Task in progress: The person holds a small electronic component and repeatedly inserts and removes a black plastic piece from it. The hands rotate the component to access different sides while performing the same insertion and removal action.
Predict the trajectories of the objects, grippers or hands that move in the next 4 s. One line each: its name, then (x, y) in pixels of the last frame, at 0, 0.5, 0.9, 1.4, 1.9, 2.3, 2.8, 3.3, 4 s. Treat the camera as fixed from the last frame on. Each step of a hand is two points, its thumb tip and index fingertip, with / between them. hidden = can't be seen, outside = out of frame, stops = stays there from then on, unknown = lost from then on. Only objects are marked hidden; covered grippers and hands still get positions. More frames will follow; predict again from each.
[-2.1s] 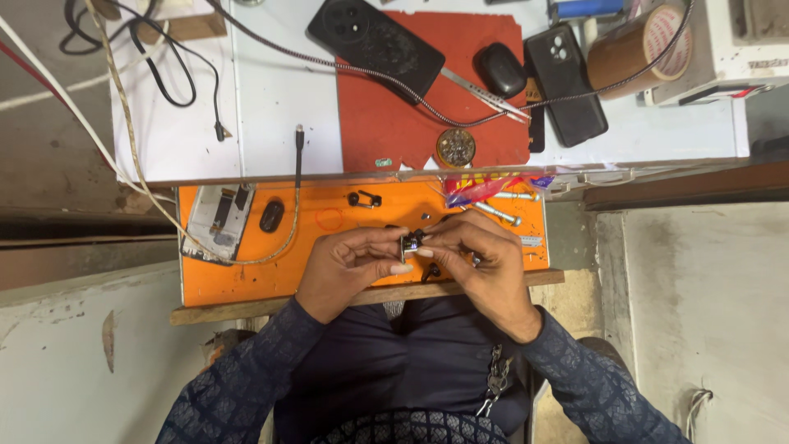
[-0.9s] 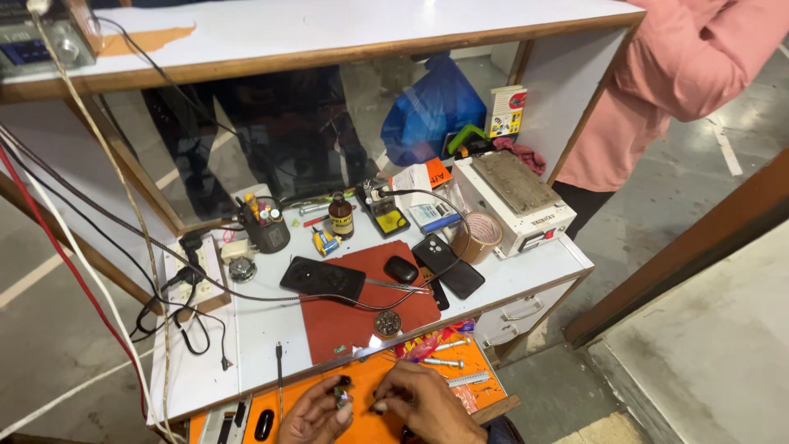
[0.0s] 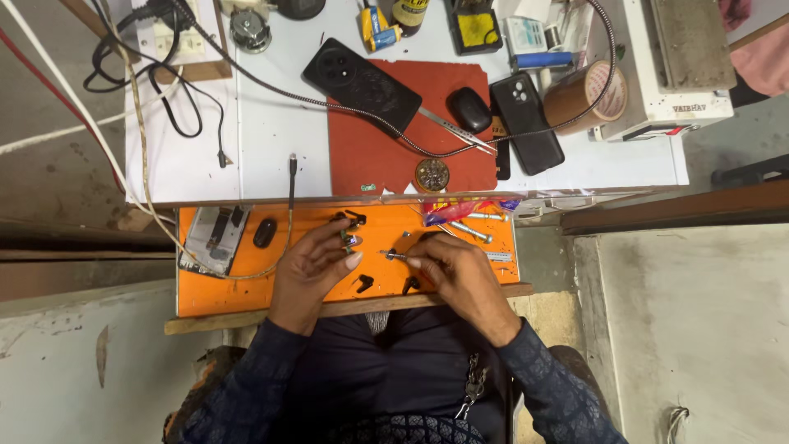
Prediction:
small green circuit board with metal port: (350, 242) (371, 233) (376, 234) (396, 241) (399, 238) (395, 243) (402, 248) stops
black earbud: (411, 284) (425, 279) (414, 254) (410, 242) (415, 240) (413, 240) stops
black earbud case housing with battery: (344, 221) (365, 212) (374, 214) (387, 217) (384, 217) (381, 217) (384, 221) stops
left hand: (356, 261)/(347, 224) (377, 255)/(370, 215) (381, 257)/(374, 218) (400, 264)/(397, 223) (397, 263)/(397, 225) (394, 261)/(393, 225) (393, 261)/(398, 230) stops
right hand: (416, 265)/(410, 255) (430, 285)/(420, 269) (422, 263)/(421, 252) (418, 254)/(413, 239) stops

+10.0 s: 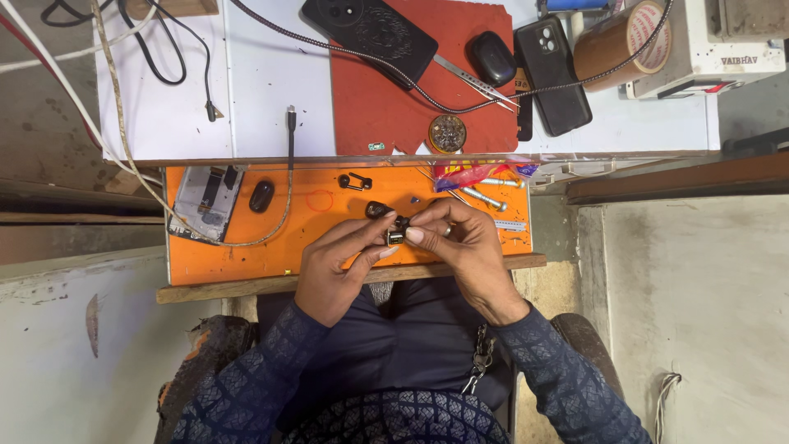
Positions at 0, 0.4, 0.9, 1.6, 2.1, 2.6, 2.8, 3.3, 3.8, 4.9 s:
small green circuit board with metal port: (394, 236) (388, 235) (389, 237) (390, 239) (391, 240) (391, 241) (391, 242) (389, 240) (387, 240) (381, 225)
left hand: (384, 251)/(392, 213) (379, 245)/(385, 215) (376, 248)/(385, 223) (378, 249)/(388, 223) (377, 250)/(388, 226) (374, 249)/(390, 227) (373, 249)/(389, 227) (373, 248)/(385, 223) (375, 246)/(386, 219) (380, 247)/(377, 206)
right hand: (412, 236)/(415, 226) (418, 232)/(420, 221) (411, 243)/(417, 231) (407, 242)/(411, 231) (408, 243)/(413, 235) (409, 246)/(415, 238) (408, 247)/(417, 240) (406, 250)/(418, 242) (402, 254)/(415, 243) (415, 226)/(406, 217)

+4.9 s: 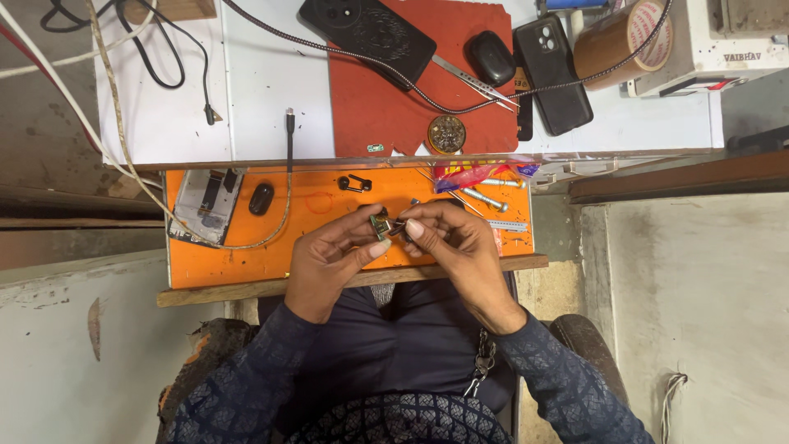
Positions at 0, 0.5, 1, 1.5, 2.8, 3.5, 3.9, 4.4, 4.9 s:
left hand: (381, 250)/(377, 208) (383, 252)/(381, 212) (386, 252)/(382, 212) (386, 253)/(383, 214) (384, 255)/(381, 216) (385, 255)/(382, 218) (387, 256)/(386, 224) (375, 245)/(385, 231) (374, 244)/(385, 234)

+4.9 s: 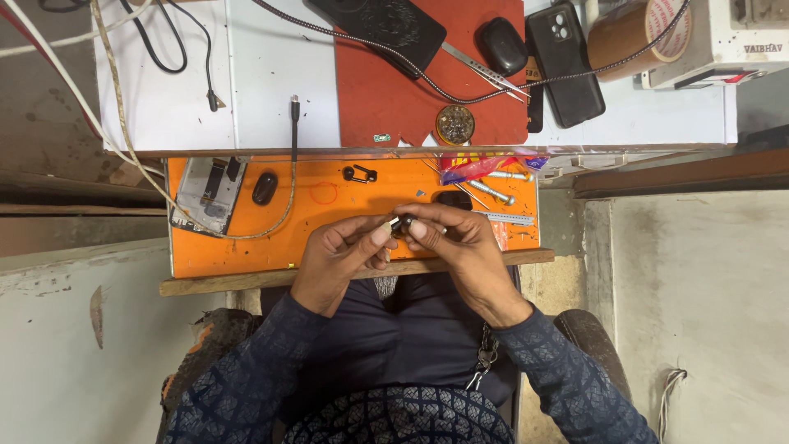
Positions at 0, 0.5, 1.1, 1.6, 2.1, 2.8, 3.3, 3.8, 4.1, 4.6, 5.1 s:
small green circuit board with metal port: (396, 224) (396, 225) (396, 225) (396, 225) (395, 223) (394, 223) (392, 224) (394, 227) (393, 229) (393, 227) (374, 213)
black earbud case housing with battery: hidden hidden hidden hidden hidden hidden hidden (375, 214) (373, 215) (371, 212) (363, 193)
left hand: (380, 234)/(391, 224) (380, 234)/(393, 229) (382, 235)/(393, 233) (381, 235)/(391, 233) (381, 234)/(392, 231) (381, 234)/(391, 225) (383, 236)/(389, 221) (393, 251)/(389, 214) (393, 251)/(389, 213) (389, 251)/(387, 212) (379, 237)/(371, 193)

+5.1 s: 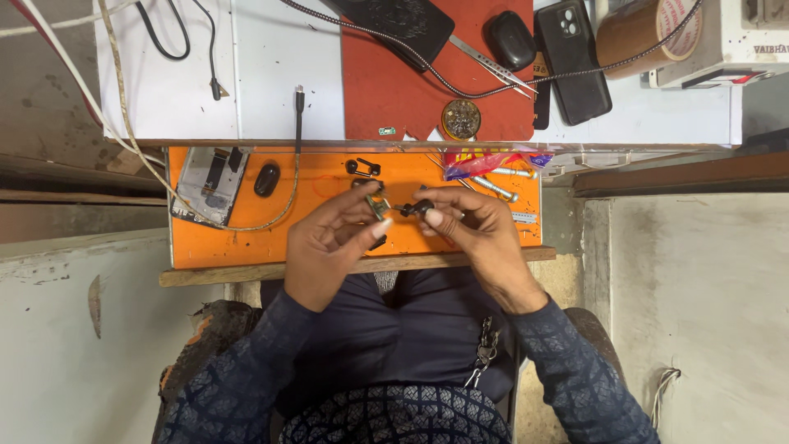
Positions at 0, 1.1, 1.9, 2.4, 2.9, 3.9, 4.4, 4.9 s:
small green circuit board with metal port: (377, 206) (364, 198) (391, 227) (386, 214) (384, 186) (411, 203) (412, 208) (414, 212)
black earbud: (418, 208) (407, 241) stops
black earbud case housing with battery: (366, 186) (351, 174) (410, 213) (412, 213) (402, 218) (390, 223) stops
left hand: (382, 230)/(374, 186) (371, 219)/(363, 177) (388, 249)/(396, 205) (375, 239)/(385, 195) (375, 224)/(377, 192) (396, 237)/(390, 206) stops
right hand: (431, 217)/(419, 198) (411, 250)/(404, 234) (411, 236)/(407, 183) (414, 230)/(409, 196) (409, 236)/(404, 204) (425, 231)/(421, 195) (429, 219)/(434, 209) (430, 220)/(434, 203)

